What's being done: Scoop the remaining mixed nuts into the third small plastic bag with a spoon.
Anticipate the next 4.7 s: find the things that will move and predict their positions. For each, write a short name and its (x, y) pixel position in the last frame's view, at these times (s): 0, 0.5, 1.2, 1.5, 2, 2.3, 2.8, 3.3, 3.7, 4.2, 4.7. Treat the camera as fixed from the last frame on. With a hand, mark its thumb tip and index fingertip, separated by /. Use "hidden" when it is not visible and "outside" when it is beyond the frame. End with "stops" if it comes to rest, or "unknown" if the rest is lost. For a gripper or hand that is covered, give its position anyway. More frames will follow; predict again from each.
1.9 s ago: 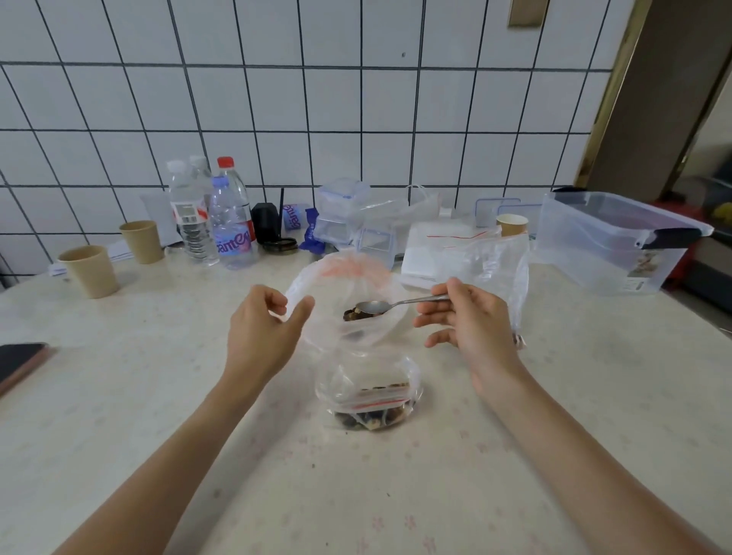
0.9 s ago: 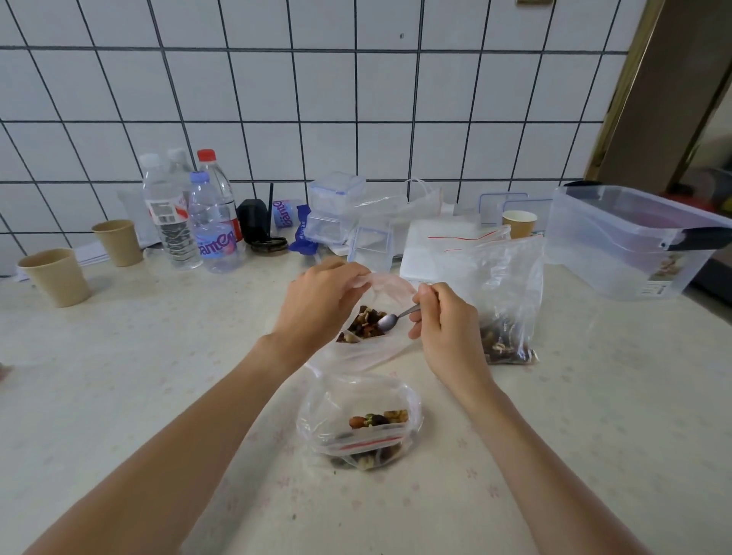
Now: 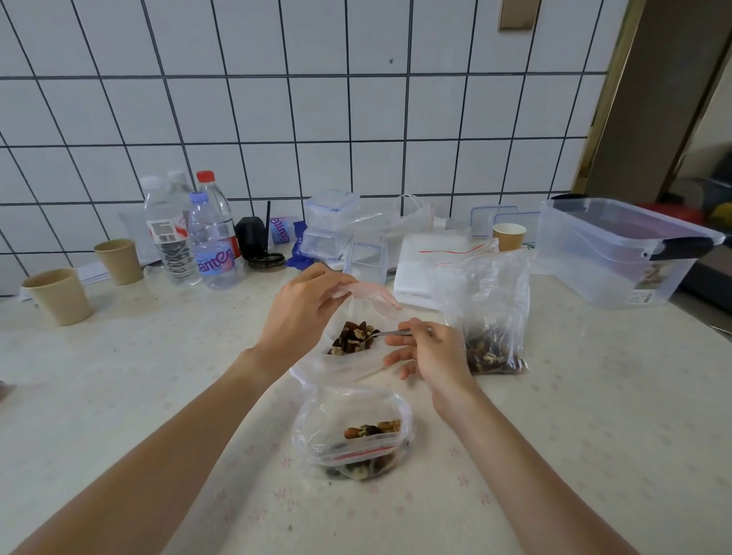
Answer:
metal spoon: (390, 333) (391, 328) (406, 397) (400, 423) (398, 356) (384, 329) (379, 341) (375, 347) (375, 346) (373, 345) (379, 341)
thin white plastic bag with pink print: (352, 333) (344, 326) (332, 325) (332, 325) (332, 325) (332, 325) (338, 324) (340, 322) (335, 322) (340, 323) (332, 321)
left hand: (344, 293)/(352, 279) (324, 286)/(325, 263) (330, 391)/(328, 392) (325, 380)/(327, 388) (288, 347)/(269, 368) (313, 323)/(277, 332) (321, 346)/(313, 328) (324, 350)/(319, 332) (320, 349)/(322, 341) (315, 340)/(323, 329) (292, 332)/(289, 314)
right hand: (413, 321)/(398, 331) (429, 314)/(408, 326) (464, 358)/(440, 382) (421, 442)/(419, 426) (453, 325)/(430, 345) (413, 304)/(399, 325) (392, 309)/(385, 336) (405, 313)/(390, 342) (392, 320)/(382, 341) (396, 327)/(383, 342) (408, 327)/(392, 339)

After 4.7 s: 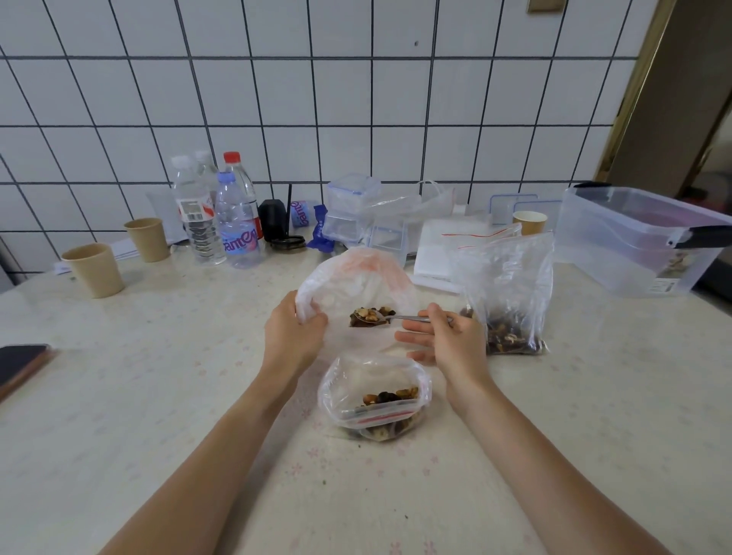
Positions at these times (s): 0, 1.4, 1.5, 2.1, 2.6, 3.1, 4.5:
metal spoon: (404, 318) (437, 350) (429, 332) (410, 305) (419, 309) (408, 314) (402, 302)
left hand: (320, 307)/(316, 290) (344, 338)/(335, 363) (325, 321)/(304, 358) (339, 299)/(328, 304) (346, 299)/(341, 310) (335, 300)/(351, 307) (320, 298)/(285, 278)
right hand: (433, 305)/(416, 317) (497, 317)/(471, 338) (489, 304)/(464, 325) (427, 288)/(422, 296) (438, 278)/(436, 291) (430, 286)/(416, 307) (444, 289)/(419, 301)

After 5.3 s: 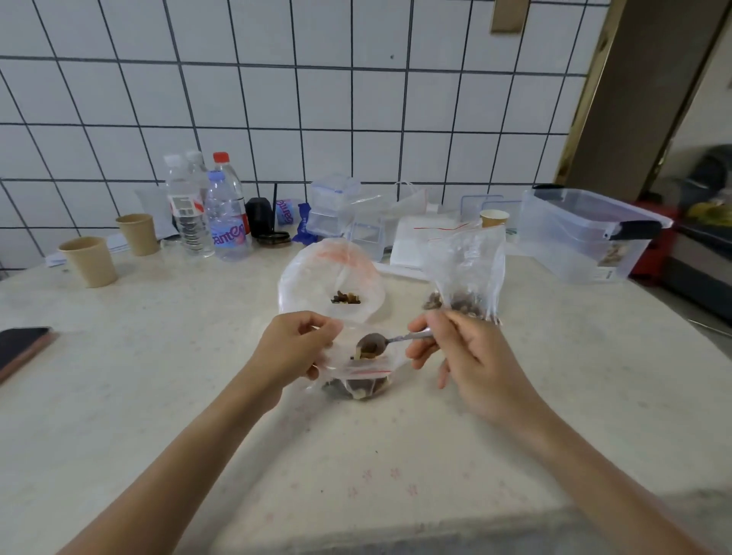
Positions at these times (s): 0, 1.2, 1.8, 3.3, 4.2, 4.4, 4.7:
metal spoon: (400, 339) (376, 276) (380, 292) (385, 292) (396, 329) (394, 328) (396, 296)
thin white plastic bag with pink print: (333, 283) (341, 290) (335, 312) (336, 299) (334, 286) stops
left hand: (339, 322)/(340, 334) (340, 277)/(301, 245) (318, 313)/(298, 302) (324, 286)/(294, 266) (335, 319)/(333, 330) (329, 316)/(326, 327) (309, 292)/(295, 313)
right hand: (435, 313)/(414, 333) (400, 249)/(387, 273) (398, 263)/(389, 288) (414, 283)/(399, 290) (419, 323)/(407, 335) (417, 324)/(407, 334) (436, 277)/(419, 292)

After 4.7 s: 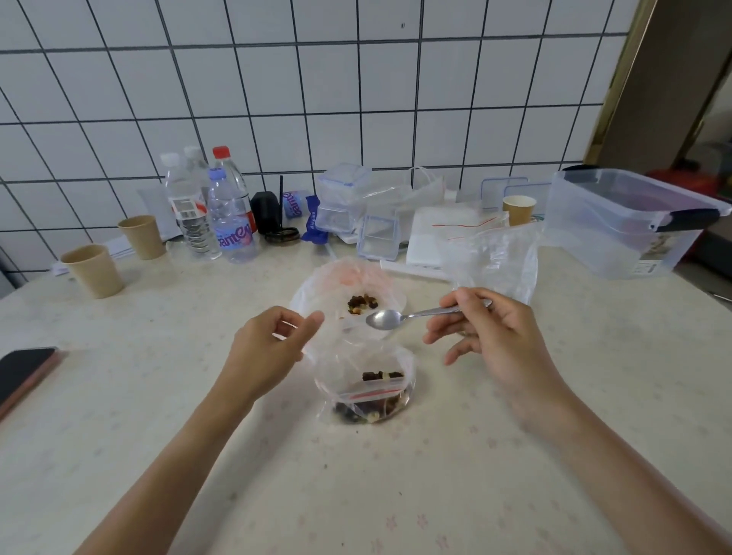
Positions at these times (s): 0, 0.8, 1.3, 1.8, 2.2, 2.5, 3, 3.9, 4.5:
metal spoon: (416, 315) (381, 317) (378, 312) (383, 303) (373, 317) (384, 304) (382, 311) stops
left hand: (320, 310)/(306, 330) (340, 327)/(320, 304) (334, 315)/(332, 294) (325, 321)/(323, 301) (320, 326)/(313, 336) (311, 318)/(316, 327) (326, 305)/(325, 315) (322, 302)/(326, 310) (325, 303)/(330, 307)
right hand: (462, 292)/(443, 309) (407, 273)/(395, 303) (406, 275)/(386, 306) (406, 275)/(393, 299) (392, 283)/(382, 310) (408, 275)/(392, 300) (403, 283)/(394, 308) (411, 281)/(398, 306) (405, 283)/(393, 308)

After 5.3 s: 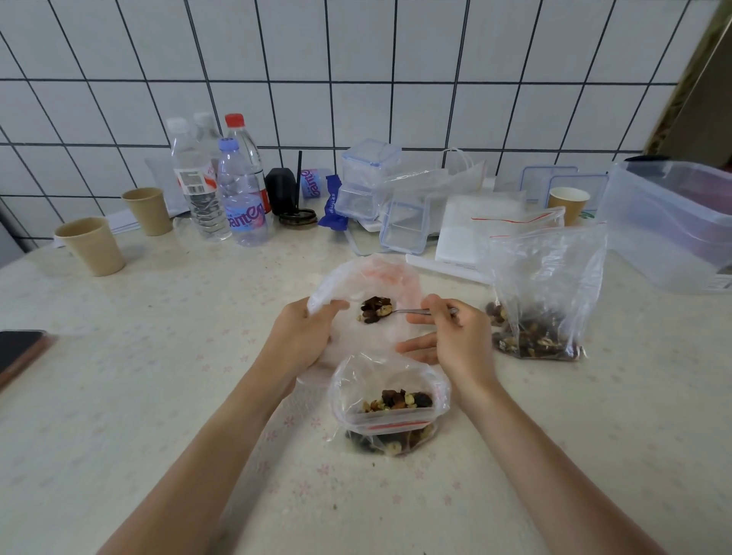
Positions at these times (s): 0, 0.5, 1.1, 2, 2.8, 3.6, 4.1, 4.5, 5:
metal spoon: (411, 311) (416, 311) (447, 328) (450, 323) (406, 296) (404, 308) (405, 314) (415, 309) (418, 299)
left hand: (335, 299)/(345, 304) (329, 298)/(319, 295) (347, 324)/(334, 326) (350, 333)/(342, 358) (357, 276)/(348, 278) (345, 307)/(341, 307) (359, 316)/(353, 316) (335, 314)/(338, 295) (340, 286)/(315, 247)
right hand: (433, 295)/(418, 309) (443, 294)/(427, 307) (507, 298)/(481, 320) (508, 293)/(479, 317) (411, 296)/(407, 294) (424, 294)/(413, 305) (431, 297)/(411, 312) (446, 295)/(423, 307) (459, 283)/(433, 299)

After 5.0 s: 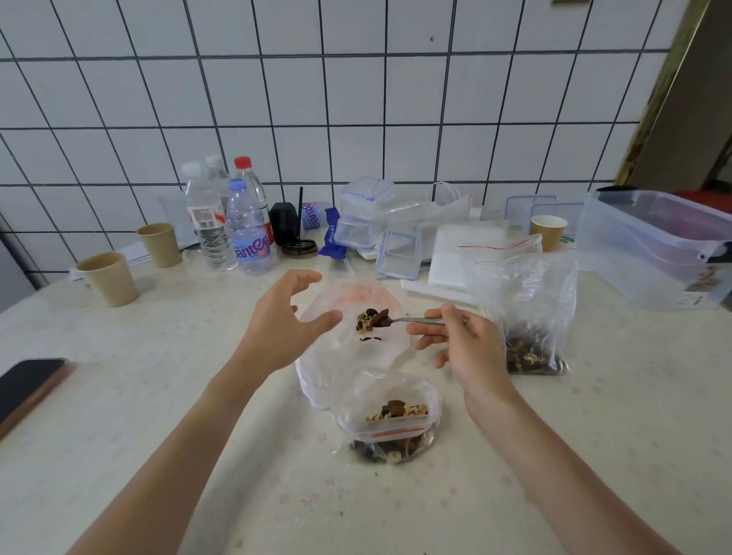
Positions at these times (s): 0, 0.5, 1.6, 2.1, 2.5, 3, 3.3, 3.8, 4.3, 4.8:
metal spoon: (412, 320) (436, 381) (416, 319) (400, 343) (402, 341) (401, 346) (397, 346) (395, 342) (402, 337) (396, 333)
left hand: (341, 311)/(318, 275) (356, 370)/(348, 398) (332, 319)/(284, 303) (357, 348)/(323, 346) (342, 341)/(331, 339) (342, 355)/(337, 348) (344, 352)/(341, 348) (348, 353)/(349, 334) (346, 352)/(352, 337) (349, 333)/(345, 317)
right hand: (448, 305)/(426, 320) (490, 349)/(463, 374) (458, 291)/(433, 313) (409, 310)/(410, 334) (433, 307)/(424, 330) (423, 314)/(412, 338) (426, 318)/(412, 341) (425, 315)/(411, 335) (434, 316)/(420, 332) (419, 319)/(407, 328)

